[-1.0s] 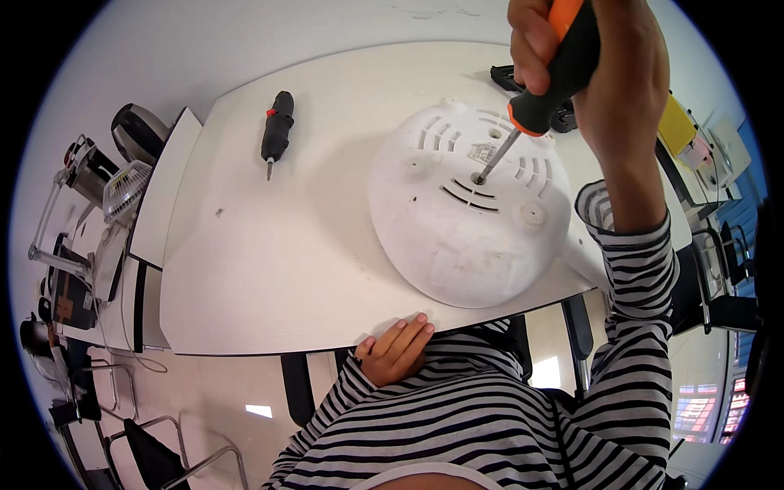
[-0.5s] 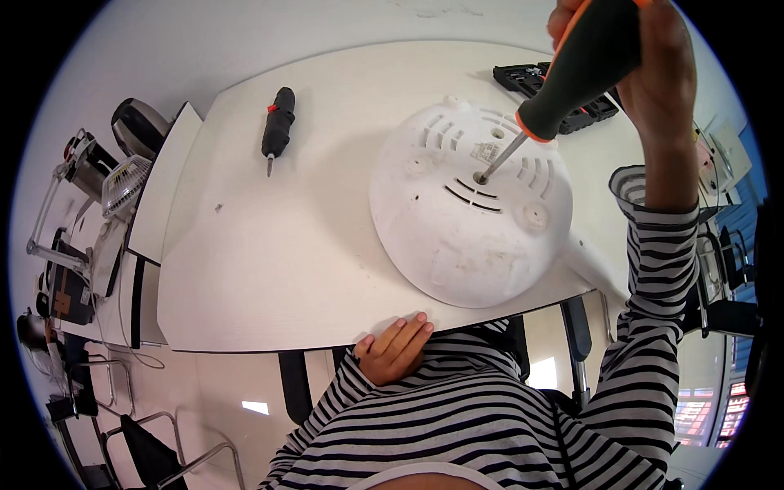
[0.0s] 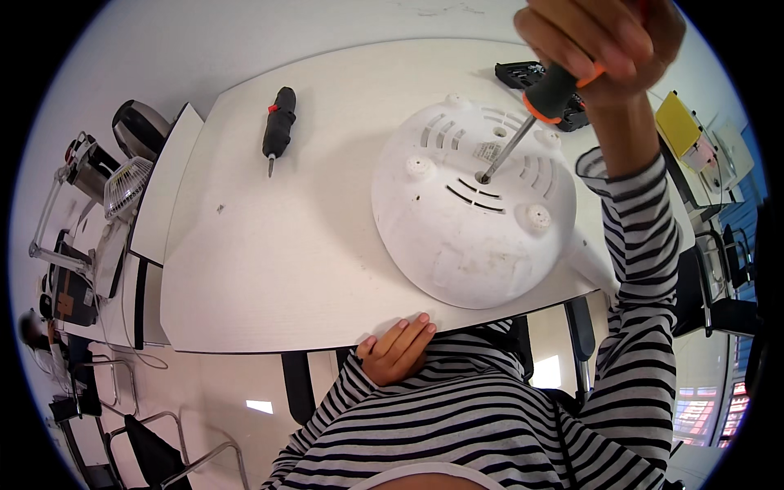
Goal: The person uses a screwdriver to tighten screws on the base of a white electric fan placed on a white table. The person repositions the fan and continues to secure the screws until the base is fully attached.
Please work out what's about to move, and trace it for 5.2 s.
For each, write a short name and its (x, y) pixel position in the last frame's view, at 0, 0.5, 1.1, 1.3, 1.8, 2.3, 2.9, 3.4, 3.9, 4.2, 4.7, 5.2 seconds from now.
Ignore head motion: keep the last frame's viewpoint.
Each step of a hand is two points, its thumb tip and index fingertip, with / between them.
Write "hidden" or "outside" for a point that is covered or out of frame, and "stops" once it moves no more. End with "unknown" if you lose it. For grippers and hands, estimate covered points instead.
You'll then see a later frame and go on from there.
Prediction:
orange and black screwdriver: (549, 96) (528, 83) (531, 73) (546, 84) (543, 66) (592, 78) (501, 75) (545, 78) (545, 68) (537, 77) (471, 58) (503, 75)
left hand: (421, 341)/(430, 321) (417, 339)/(432, 322) (417, 339)/(433, 323) (421, 339)/(434, 320) (384, 291)/(386, 242) (591, 65)/outside (482, 33)/outside (568, 33)/outside (545, 38)/outside (568, 40)/outside outside outside

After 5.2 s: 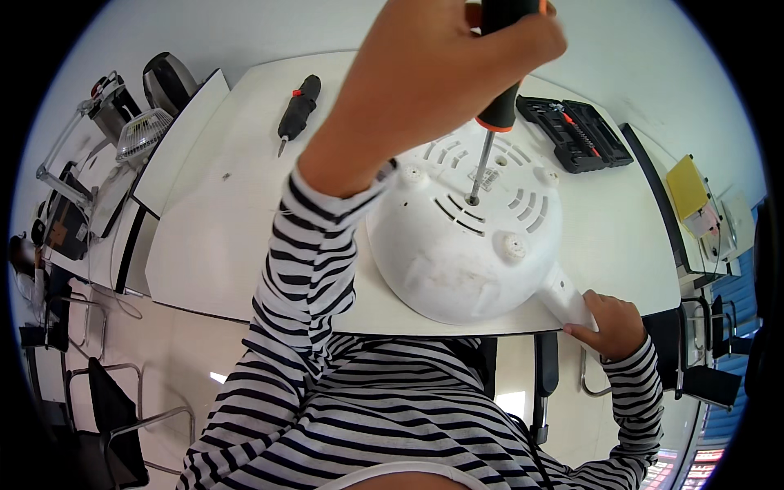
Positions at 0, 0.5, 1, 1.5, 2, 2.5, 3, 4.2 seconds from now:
orange and black screwdriver: (499, 104) (456, 72) (410, 39) (242, 46) (544, 276) (562, 154) (529, 141) (545, 156)
white round pan-shaped appliance with long handle: (467, 223) (455, 203) (431, 176) (407, 150) stops
small metal screws: (225, 175) (225, 175) (225, 175) (225, 175) (225, 175) (233, 177) hidden (342, 221)
left hand: (569, 3)/outside outside outside unknown
right hand: (563, 333)/(592, 310) (538, 334)/(561, 305) (484, 311)/(510, 274) (412, 269)/(445, 201) (467, 273)/(475, 212) (523, 164)/(527, 121) (502, 138)/(499, 114) (534, 142)/(528, 124)

